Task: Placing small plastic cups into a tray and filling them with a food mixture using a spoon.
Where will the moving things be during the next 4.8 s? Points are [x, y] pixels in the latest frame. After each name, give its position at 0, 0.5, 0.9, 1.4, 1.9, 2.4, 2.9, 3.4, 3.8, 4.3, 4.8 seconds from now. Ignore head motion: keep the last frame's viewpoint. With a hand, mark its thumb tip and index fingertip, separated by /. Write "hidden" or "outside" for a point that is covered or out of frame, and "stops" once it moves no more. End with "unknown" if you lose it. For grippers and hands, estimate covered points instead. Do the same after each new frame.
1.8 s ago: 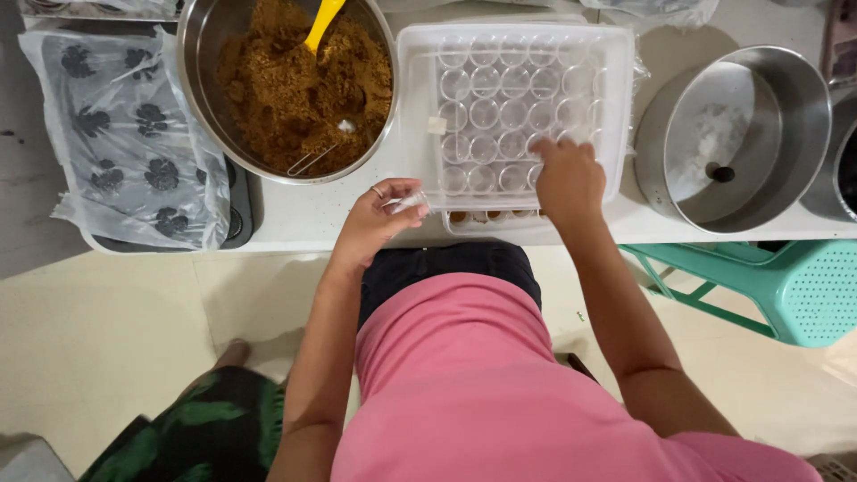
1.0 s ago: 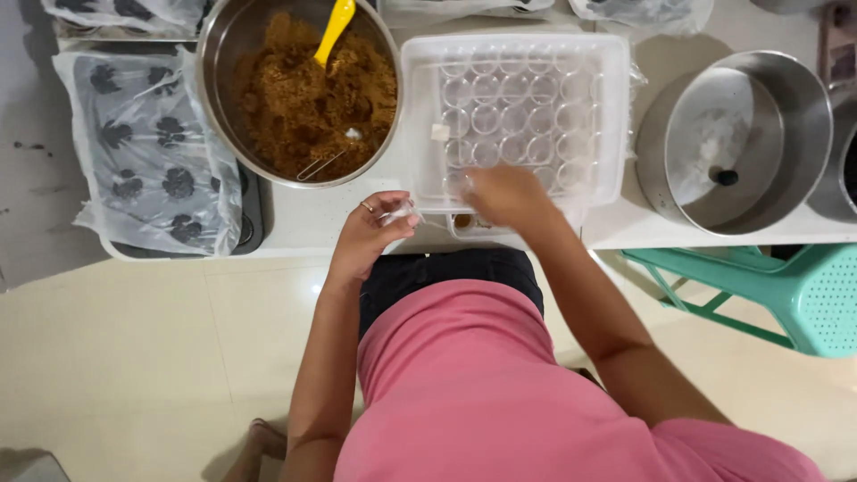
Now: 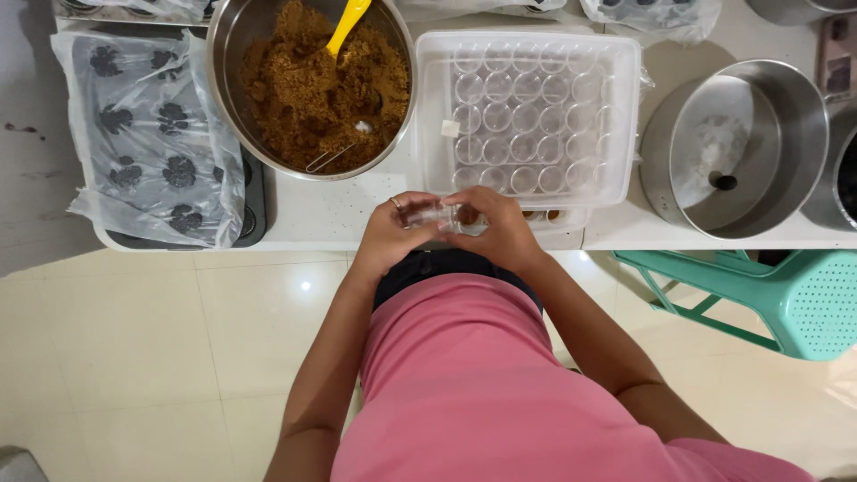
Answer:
plastic sleeve of cups: [645, 86] [645, 86] [645, 86] [645, 86] [645, 86] [645, 86] [645, 86] [645, 86] [645, 86] [645, 86] [672, 111]
small clear plastic cup: [451, 216] [469, 81] [437, 70] hidden hidden hidden hidden hidden hidden hidden hidden
small clear plastic cup: [423, 216] [397, 196] [378, 209] [396, 201] [463, 208] [459, 115] [435, 99] hidden hidden hidden hidden
left hand: [439, 226]/[437, 203] [406, 202]/[404, 176] [386, 216]/[382, 193] [403, 209]/[398, 181] [440, 216]/[441, 189] [424, 226]/[422, 190] [412, 227]/[406, 196] [416, 223]/[410, 192] [480, 217]/[478, 190] [531, 242]/[529, 217] [584, 224]/[588, 207]
right hand: [446, 240]/[446, 202] [459, 93]/[455, 51] [434, 90]/[421, 60] [438, 108]/[437, 65] [458, 230]/[463, 178] [441, 135]/[450, 91] [429, 122]/[423, 86] [549, 124]/[560, 98] [616, 200]/[623, 185] [603, 163]/[617, 140] [609, 166]/[638, 139]

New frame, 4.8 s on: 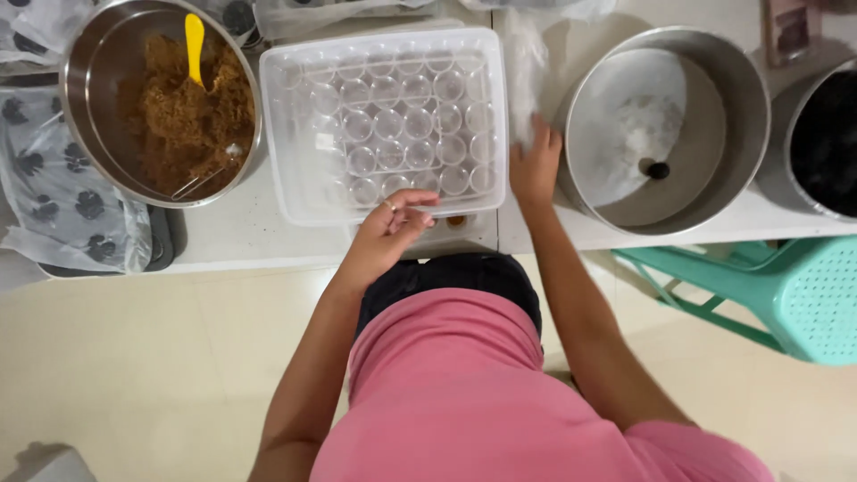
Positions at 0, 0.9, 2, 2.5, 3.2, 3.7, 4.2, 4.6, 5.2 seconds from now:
plastic sleeve of cups: [528, 78] [548, 199] [495, 106] [468, 136] [511, 160] [512, 151] [534, 151] [537, 150] [503, 128]
left hand: [424, 218]/[433, 198] [563, 187]/[521, 157] [458, 100]/[455, 57] [429, 50]/[471, 35] [520, 233]/[521, 131] [500, 139]/[483, 119] [508, 141]/[516, 140] [551, 208]/[560, 107] [520, 104]/[493, 57]
right hand: [517, 147]/[539, 113] [559, 255]/[562, 225] [482, 204]/[505, 168] [481, 226]/[510, 171] [590, 227]/[532, 158] [500, 216]/[531, 176] [509, 205]/[555, 163] [501, 206]/[546, 169] [499, 221]/[535, 184]

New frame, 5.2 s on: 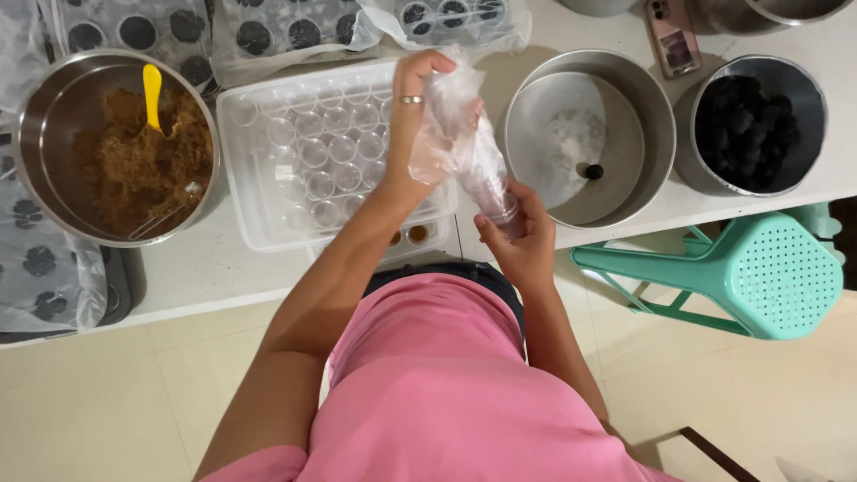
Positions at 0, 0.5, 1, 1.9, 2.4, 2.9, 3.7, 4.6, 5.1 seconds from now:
short stack of clear plastic cups: hidden [501, 212] [497, 205] [479, 193] [470, 187] [311, 231] [194, 266] [220, 248] [219, 247]
small clear plastic cup: hidden hidden hidden hidden hidden [331, 220] [274, 170] [267, 146] [267, 146]
small clear plastic cup: hidden hidden hidden hidden hidden hidden hidden [276, 204] [289, 179]
left hand: [478, 106]/[448, 68] [479, 117]/[447, 73] [454, 115]/[426, 82] [492, 199]/[484, 145] [467, 203]/[478, 193] [314, 238]/[320, 217] [194, 262]/[201, 248] [219, 245]/[239, 235] [214, 244]/[233, 233]
right hand: [479, 219]/[505, 181] [481, 216]/[500, 179] [490, 219]/[500, 186] [490, 189]/[516, 184] [484, 199]/[482, 193] [308, 247]/[290, 210] [271, 188]/[255, 170] [257, 224]/[233, 196] [291, 215]/[264, 198]

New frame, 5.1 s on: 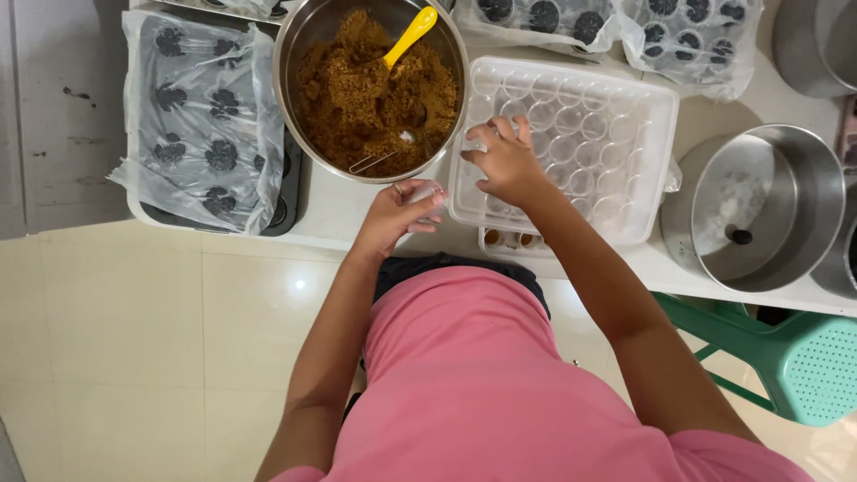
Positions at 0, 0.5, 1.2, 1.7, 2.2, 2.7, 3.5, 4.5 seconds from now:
short stack of clear plastic cups: [426, 198] [457, 199] [417, 197] [455, 215] hidden hidden hidden hidden
left hand: [436, 198]/[435, 186] [456, 196]/[458, 188] [417, 190]/[423, 182] [474, 221]/[465, 195] [498, 205]/[464, 179] [507, 204]/[470, 172] stops
right hand: [482, 187]/[466, 160] [462, 223]/[443, 183] [473, 209]/[466, 181] [523, 206]/[526, 196] [509, 207]/[509, 199] [513, 206]/[514, 196] [562, 222]/[569, 214] [498, 155]/[500, 151]

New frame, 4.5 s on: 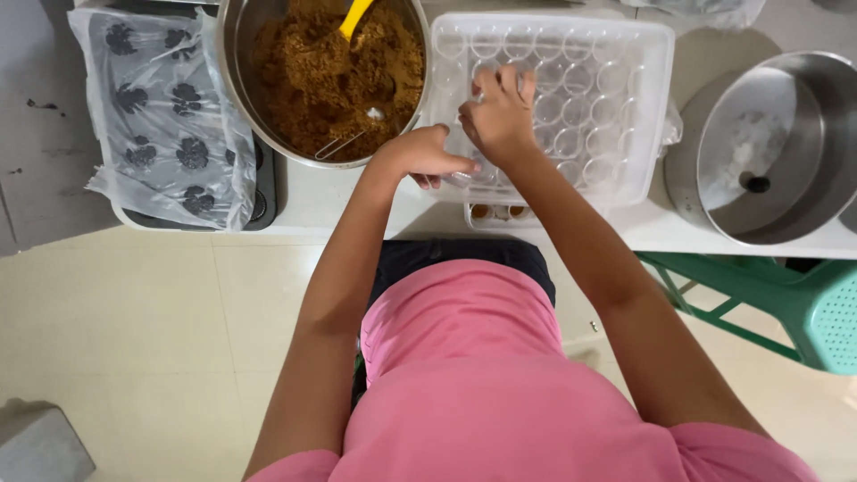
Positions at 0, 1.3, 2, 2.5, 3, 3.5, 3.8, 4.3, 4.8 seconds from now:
small clear plastic cup: hidden [654, 209] [578, 185] hidden hidden hidden hidden hidden hidden
left hand: [475, 170]/[443, 139] [548, 206]/[554, 199] [442, 202]/[446, 190] [440, 180]/[446, 177] [419, 189]/[433, 179] [529, 339]/[525, 307] [524, 362]/[521, 343] [390, 307]/[395, 275] [167, 233]/[174, 229]
right hand: [465, 122]/[466, 117] [637, 215]/[664, 197] [565, 179]/[578, 159] [449, 126]/[455, 124] [444, 134]/[458, 127] [437, 182]/[447, 179] [449, 263]/[456, 259] [391, 188]/[393, 178] [410, 119]/[419, 116]

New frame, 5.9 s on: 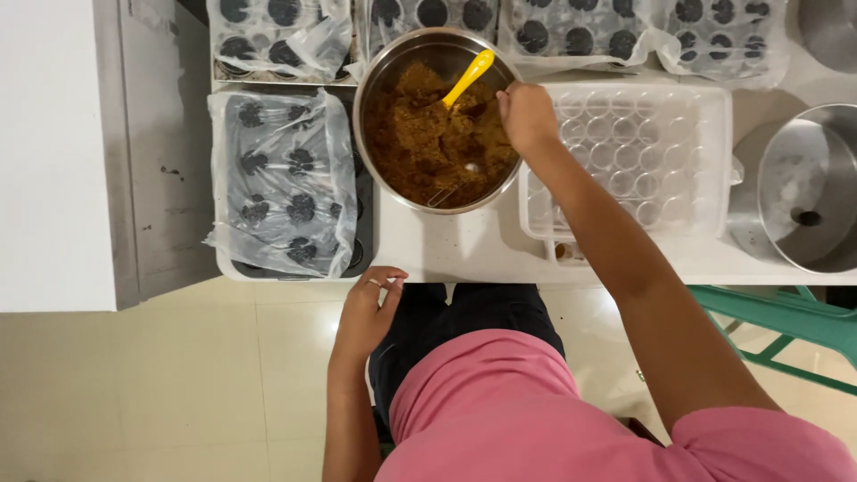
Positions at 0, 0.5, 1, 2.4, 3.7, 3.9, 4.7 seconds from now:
small clear plastic cup: hidden hidden [544, 186] [469, 181] [454, 189] [475, 187] [513, 197]
gold metal spoon: hidden [516, 115] [531, 118] [514, 140] [514, 141] [511, 171] [578, 162]
left hand: [399, 281]/[401, 276] [510, 237]/[519, 225] [540, 199]/[545, 187] [490, 184]/[437, 133] [470, 196]/[436, 155] [490, 194]/[464, 146] [532, 205]/[516, 175]
right hand: [500, 92]/[510, 103] [548, 95]/[553, 109] [552, 101]/[556, 107] [543, 116]/[547, 127] [548, 118]/[548, 135] [527, 162]/[526, 160] [618, 155]/[616, 163]

